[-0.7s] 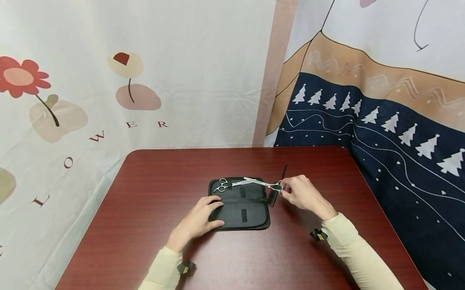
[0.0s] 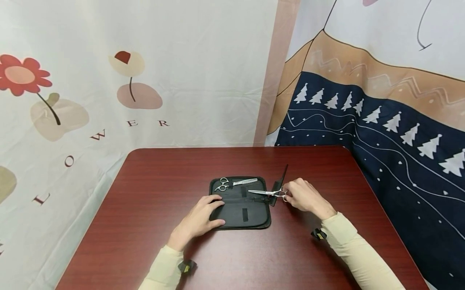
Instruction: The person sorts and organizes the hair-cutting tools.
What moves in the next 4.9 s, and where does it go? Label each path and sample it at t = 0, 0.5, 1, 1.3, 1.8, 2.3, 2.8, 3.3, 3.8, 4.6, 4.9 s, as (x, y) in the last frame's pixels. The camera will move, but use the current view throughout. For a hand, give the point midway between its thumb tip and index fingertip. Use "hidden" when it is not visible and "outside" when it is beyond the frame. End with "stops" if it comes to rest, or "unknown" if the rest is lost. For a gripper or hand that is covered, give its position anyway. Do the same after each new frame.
silver hair-cutting scissors: (269, 193) (266, 193) (260, 192) (256, 191) (250, 191) (245, 192) (242, 192) stops
right hand: (281, 197) (276, 197) (269, 193) (263, 190) (257, 189) (251, 191) (246, 191) (245, 191) (245, 185) (279, 177) (278, 178)

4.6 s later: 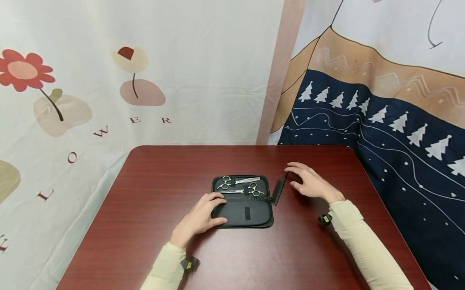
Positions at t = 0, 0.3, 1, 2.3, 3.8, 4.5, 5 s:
black tail comb: (282, 184) (282, 184) (286, 184) (299, 193) (304, 187) (284, 188) (284, 189)
right hand: (282, 176) (281, 178) (284, 182) (304, 194) (307, 187) (285, 183) (276, 183)

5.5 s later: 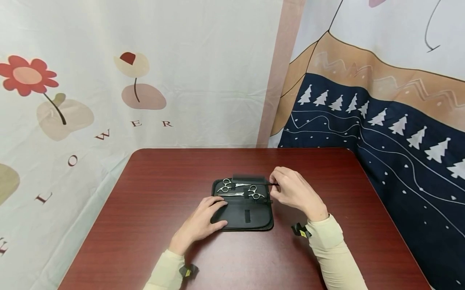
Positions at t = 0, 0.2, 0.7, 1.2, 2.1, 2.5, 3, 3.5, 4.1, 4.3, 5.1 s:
black tail comb: (264, 182) (264, 182) (263, 182) (264, 179) (258, 184) (257, 185) (256, 186) (253, 184) (250, 182) (248, 181) (223, 175)
left hand: (219, 213) (221, 210) (227, 190) (237, 182) (249, 182) (250, 184) (250, 185) (247, 184) (244, 182) (243, 182) (221, 178)
right hand: (270, 186) (270, 186) (270, 186) (269, 183) (265, 190) (263, 191) (263, 193) (259, 190) (253, 182) (253, 181) unknown

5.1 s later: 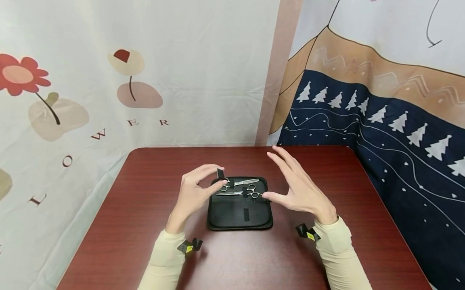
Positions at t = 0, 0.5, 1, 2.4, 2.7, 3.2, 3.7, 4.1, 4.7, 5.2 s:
black tail comb: (221, 175) (222, 179) (224, 184) (227, 191) (228, 191) (228, 188) (233, 182) stops
left hand: (219, 177) (216, 180) (220, 184) (228, 193) (227, 192) (230, 186) (223, 180) (218, 179) (212, 182) (211, 182)

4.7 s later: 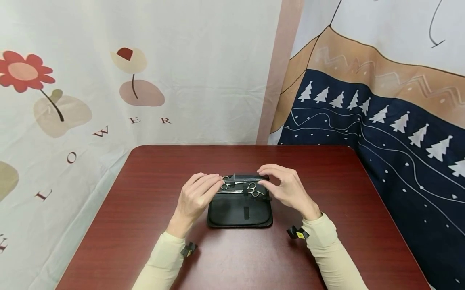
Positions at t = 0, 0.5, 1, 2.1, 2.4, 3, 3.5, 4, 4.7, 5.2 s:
black tail comb: (234, 179) (234, 179) (233, 180) (228, 185) (228, 187) (223, 197) (219, 205) (213, 208) stops
left hand: (213, 180) (212, 180) (212, 180) (212, 189) (212, 192) (206, 198) (203, 206) (196, 211) stops
right hand: (252, 180) (252, 181) (251, 182) (256, 181) (263, 187) (262, 203) (261, 209) (260, 211) unknown

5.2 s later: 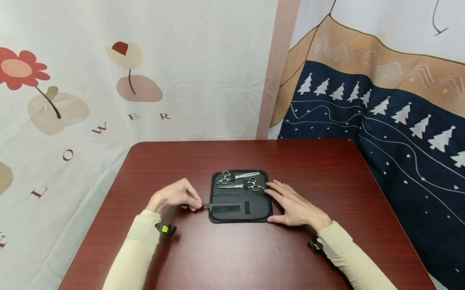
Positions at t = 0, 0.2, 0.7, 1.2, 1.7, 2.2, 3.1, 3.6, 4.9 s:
black tail comb: (211, 206) (211, 206) (214, 207) (216, 208) (216, 209) (216, 210) (230, 208) (238, 207) (240, 207)
left hand: (194, 207) (194, 207) (197, 207) (198, 209) (198, 209) (199, 211) (213, 208) (222, 207) (226, 208)

